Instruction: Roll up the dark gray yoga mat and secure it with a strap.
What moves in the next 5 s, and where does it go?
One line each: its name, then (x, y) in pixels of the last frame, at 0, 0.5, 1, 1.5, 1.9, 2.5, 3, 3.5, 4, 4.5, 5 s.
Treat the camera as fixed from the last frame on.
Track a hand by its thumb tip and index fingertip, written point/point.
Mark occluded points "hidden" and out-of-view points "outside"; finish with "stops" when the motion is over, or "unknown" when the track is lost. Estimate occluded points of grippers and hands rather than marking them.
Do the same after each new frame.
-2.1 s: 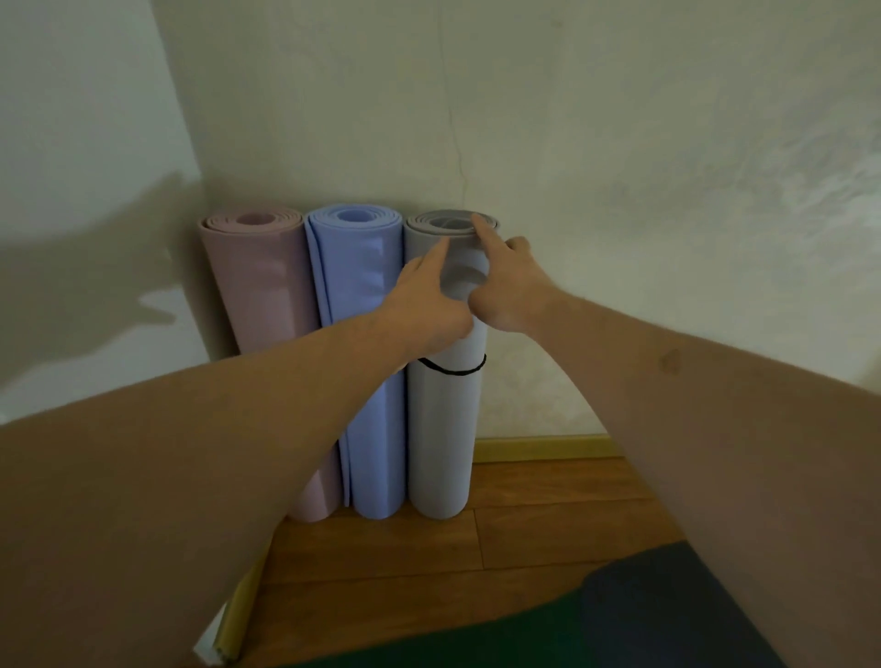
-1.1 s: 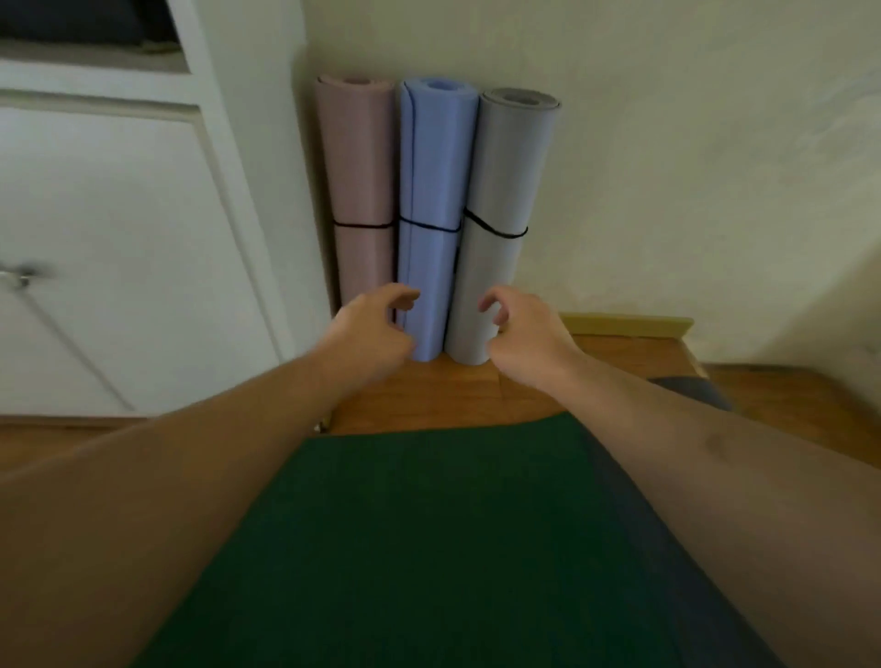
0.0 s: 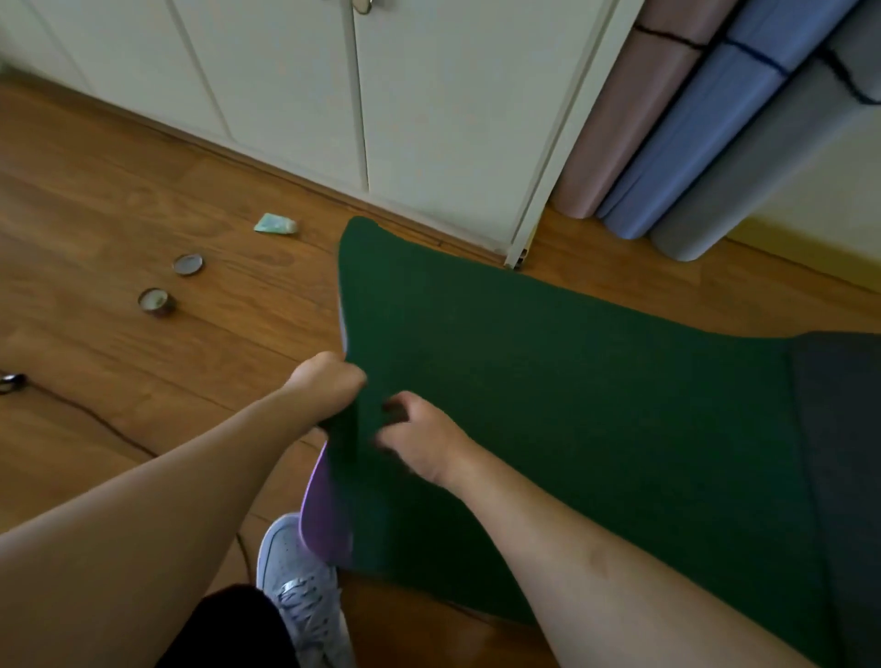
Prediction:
dark gray and green yoga mat: (606, 448) (862, 606) outside (852, 502) outside outside outside hidden (665, 467) (667, 480) (819, 667)
left hand: (355, 385)/(352, 392) (621, 429)/(704, 302) outside outside outside outside outside unknown
right hand: (371, 439)/(373, 412) (749, 439)/(713, 428) outside outside outside outside outside unknown

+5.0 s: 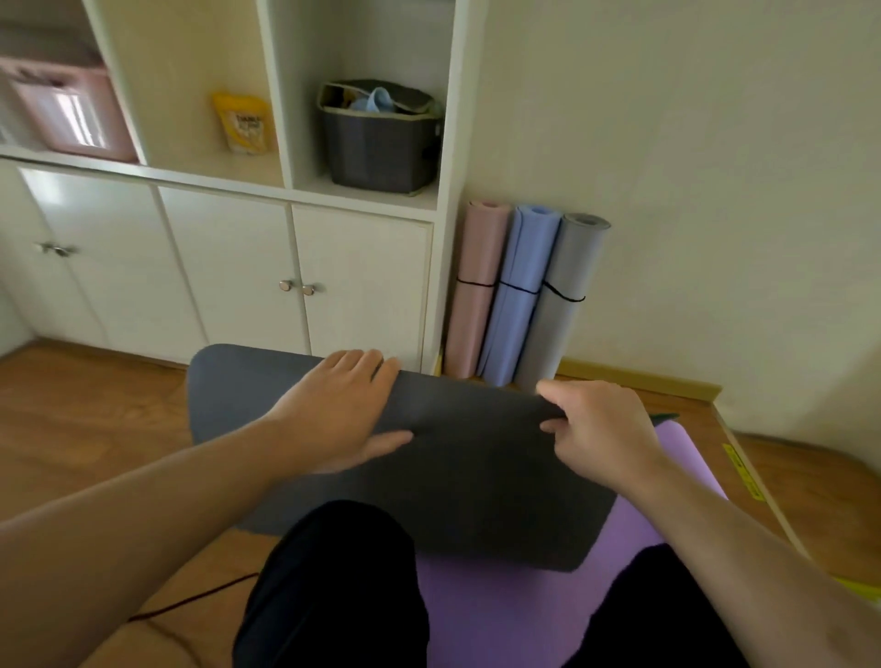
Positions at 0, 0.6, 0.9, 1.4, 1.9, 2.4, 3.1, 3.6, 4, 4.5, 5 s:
dark gray and green yoga mat: (420, 455) (462, 470) (458, 471) (457, 468) (453, 487) stops
left hand: (415, 436)/(397, 364) (405, 467)/(412, 427) (403, 466)/(409, 444) (450, 472)/(432, 415) (440, 492)/(420, 446) (465, 493)/(434, 445) (448, 502)/(424, 482) (452, 488)/(439, 475) (438, 455)/(433, 451) (444, 506)/(420, 473) (448, 499)/(439, 479)
right hand: (551, 417)/(551, 419) (579, 442)/(579, 386) (514, 484)/(520, 414) (500, 464)/(518, 435) (487, 487)/(508, 438) (499, 493)/(509, 449) (480, 505)/(507, 478) (490, 488)/(505, 476) (494, 472)/(500, 456) (483, 514)/(505, 469) (488, 509)/(501, 487)

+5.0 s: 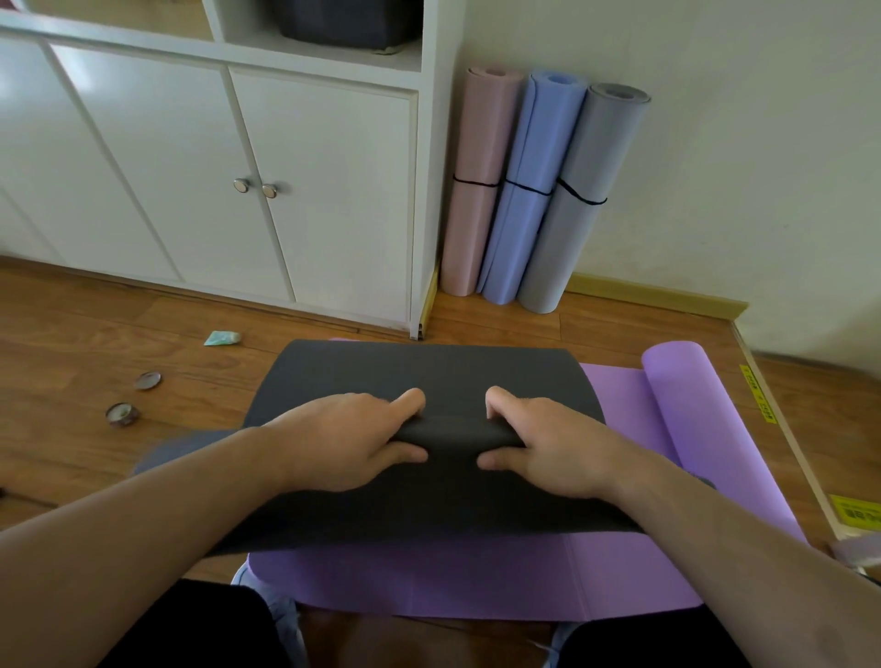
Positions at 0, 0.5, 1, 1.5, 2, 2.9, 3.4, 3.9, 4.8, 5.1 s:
dark gray and green yoga mat: (438, 443) (443, 440) (442, 442) (442, 438) (445, 437) (441, 440) (438, 431) (439, 432) (441, 427) (435, 425)
left hand: (427, 452)/(417, 427) (436, 412)/(417, 400) (443, 480)/(418, 428) (441, 458)/(422, 429) (448, 439)/(423, 421) (416, 472)/(407, 434) (418, 470)/(413, 419) (410, 478)/(409, 441) (419, 470)/(411, 427) (416, 479)/(410, 445)
right hand: (478, 461)/(494, 436) (481, 420)/(483, 399) (469, 483)/(484, 426) (462, 467)/(481, 429) (468, 451)/(485, 430) (469, 483)/(481, 455) (485, 468)/(489, 443) (476, 477)/(480, 434) (479, 472)/(482, 434) (472, 479)/(468, 423)

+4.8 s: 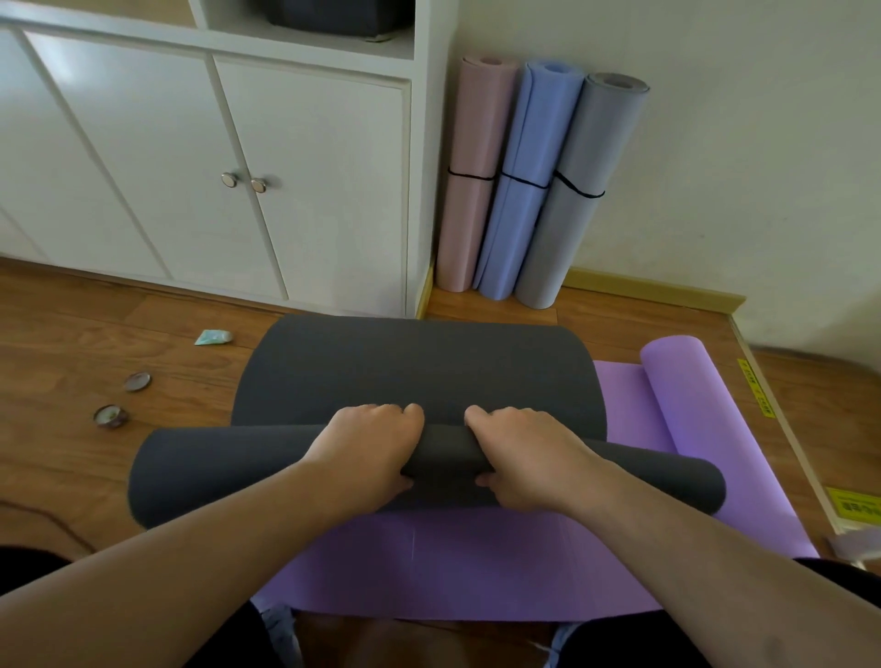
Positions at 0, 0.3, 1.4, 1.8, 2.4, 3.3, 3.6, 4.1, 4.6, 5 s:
dark gray and green yoga mat: (438, 430) (432, 428) (429, 421) (427, 415) (426, 414) (433, 420) (427, 419) (430, 419) stops
left hand: (416, 474)/(407, 429) (412, 484)/(406, 448) (417, 489)/(419, 448) (427, 475)/(423, 440) (430, 483)/(423, 445) (430, 497)/(429, 435) (417, 487)/(418, 441) (421, 480)/(419, 433) (418, 493)/(423, 431) (428, 490)/(428, 430)
right hand: (478, 475)/(480, 437) (471, 482)/(466, 425) (473, 486)/(453, 411) (467, 486)/(453, 425) (460, 487)/(440, 413) (467, 493)/(456, 441) (461, 497)/(446, 409) (464, 490)/(454, 416) (461, 494)/(457, 436) (465, 485)/(460, 427)

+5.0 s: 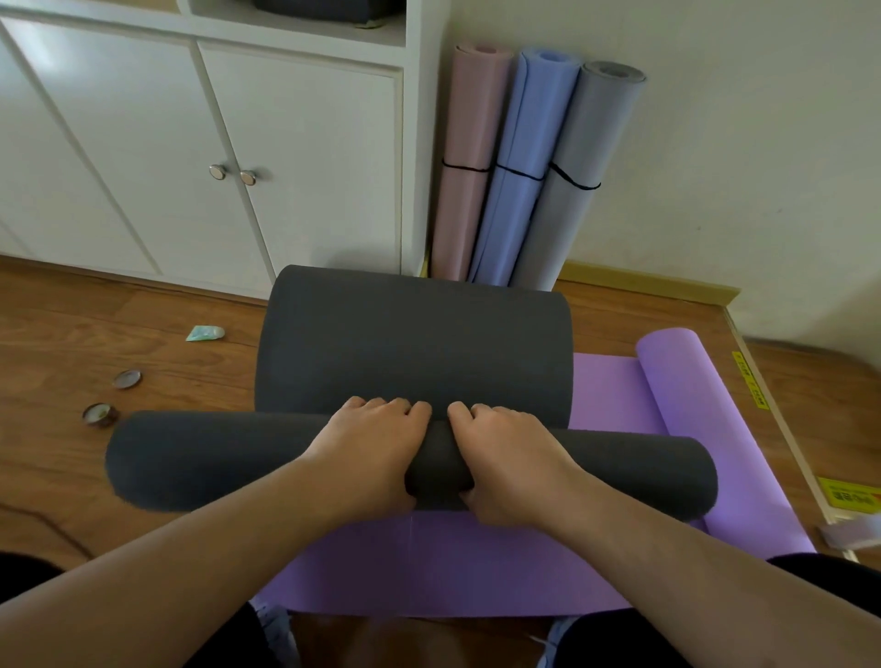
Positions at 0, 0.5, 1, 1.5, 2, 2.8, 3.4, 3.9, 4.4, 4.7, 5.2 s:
dark gray and green yoga mat: (429, 416) (429, 418) (429, 431) stops
left hand: (423, 488)/(423, 427) (427, 488)/(423, 437) (426, 506)/(425, 439) (425, 497)/(420, 428) (426, 492)/(422, 425) (432, 501)/(423, 424) (433, 497)/(427, 428) (432, 497)/(429, 431) (439, 487)/(426, 415) (434, 504)/(429, 420) (435, 493)/(428, 419)
right hand: (461, 482)/(455, 423) (459, 489)/(450, 422) (457, 504)/(449, 415) (455, 517)/(449, 417) (452, 504)/(460, 435) (454, 506)/(450, 423) (455, 506)/(451, 426) (462, 512)/(449, 420) (451, 502)/(443, 408) (449, 490)/(449, 422) (455, 485)/(453, 416)

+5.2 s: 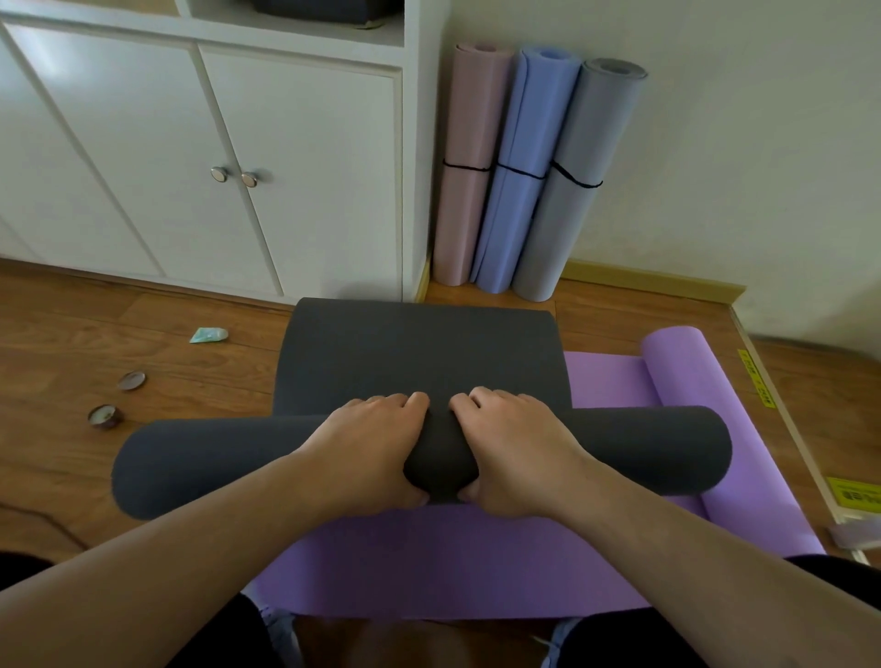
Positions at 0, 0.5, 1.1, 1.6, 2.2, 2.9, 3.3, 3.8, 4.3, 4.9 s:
left hand: (435, 494)/(427, 420) (424, 476)/(426, 412) (428, 483)/(418, 412) (423, 480)/(421, 408) (424, 486)/(420, 408) (421, 496)/(423, 413) (421, 489)/(421, 408) (423, 490)/(421, 407) stops
right hand: (455, 485)/(452, 416) (470, 478)/(450, 382) (456, 480)/(441, 384) (452, 482)/(439, 379) (458, 496)/(444, 385) (451, 485)/(443, 399) (456, 494)/(440, 383) (456, 499)/(442, 386) (448, 495)/(439, 390) (453, 493)/(438, 380)

